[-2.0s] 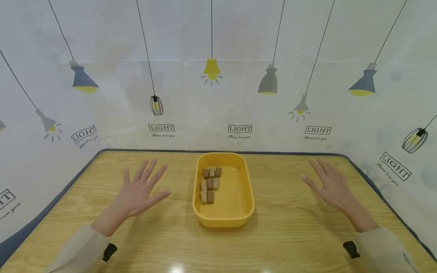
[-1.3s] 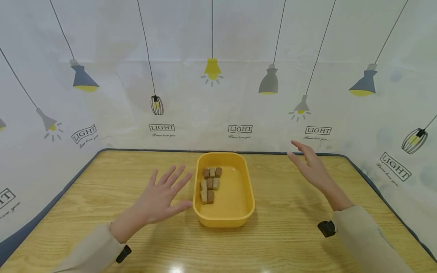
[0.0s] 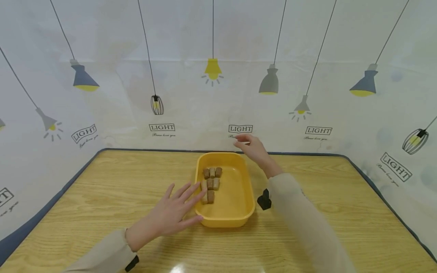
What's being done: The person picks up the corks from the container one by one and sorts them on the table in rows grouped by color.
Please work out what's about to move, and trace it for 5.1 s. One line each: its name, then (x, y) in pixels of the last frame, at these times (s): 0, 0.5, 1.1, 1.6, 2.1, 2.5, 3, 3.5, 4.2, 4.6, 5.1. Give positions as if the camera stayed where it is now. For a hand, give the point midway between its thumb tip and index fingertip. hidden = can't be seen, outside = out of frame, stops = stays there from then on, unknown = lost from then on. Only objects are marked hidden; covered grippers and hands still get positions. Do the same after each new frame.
dark brown cork: (218, 172) (218, 172) (218, 172) (218, 172) (218, 172) (219, 172) (223, 168) (227, 159) (240, 161) (249, 162) (262, 168)
right hand: (234, 140) (219, 147) (219, 161) (219, 166) (219, 169) (219, 169) (223, 167) (226, 158) (238, 161) (247, 162) (258, 167)

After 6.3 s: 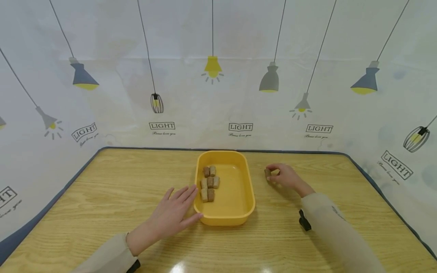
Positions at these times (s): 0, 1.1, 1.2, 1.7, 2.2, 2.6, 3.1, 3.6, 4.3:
right hand: (266, 171) (266, 171) (267, 169) (260, 155) (241, 143) (223, 142) (207, 151) (206, 159) (207, 167)

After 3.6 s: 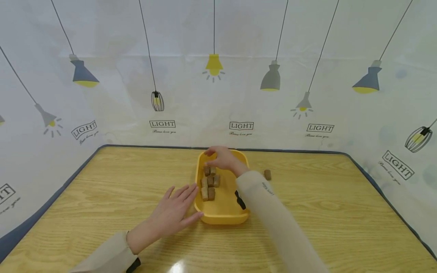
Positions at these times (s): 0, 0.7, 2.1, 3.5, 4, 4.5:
dark brown cork: (207, 171) (207, 171) (206, 168) (218, 157) (229, 162) (248, 161)
right hand: (206, 158) (207, 166) (207, 167) (217, 157) (228, 161) (246, 160)

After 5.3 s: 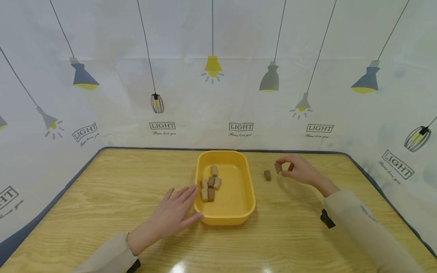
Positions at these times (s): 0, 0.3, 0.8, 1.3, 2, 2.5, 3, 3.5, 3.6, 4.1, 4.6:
dark brown cork: (279, 168) (283, 172) (283, 173) (279, 174) (280, 174) (284, 175) (283, 174) (278, 174) stops
right hand: (275, 166) (280, 170) (280, 170) (277, 171) (279, 170) (281, 167) (279, 172) (276, 171) (276, 171) (272, 163) (251, 152)

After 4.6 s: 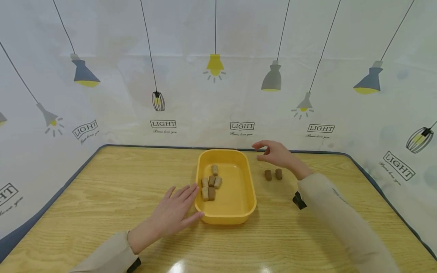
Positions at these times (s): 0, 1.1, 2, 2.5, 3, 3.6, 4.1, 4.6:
dark brown cork: (212, 181) (212, 181) (212, 181) (212, 181) (211, 180) (212, 176) (215, 166) (226, 163)
right hand: (252, 152) (213, 150) (210, 172) (212, 177) (213, 178) (213, 172) (216, 165) (225, 162)

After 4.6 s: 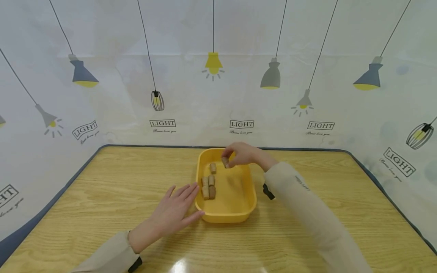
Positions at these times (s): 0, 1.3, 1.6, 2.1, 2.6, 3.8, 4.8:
dark brown cork: (225, 162) (251, 162) (262, 163) (280, 169) (291, 177) (291, 172) (290, 171)
right hand: (225, 161) (248, 161) (259, 161) (276, 167) (287, 174) (287, 168) (266, 161)

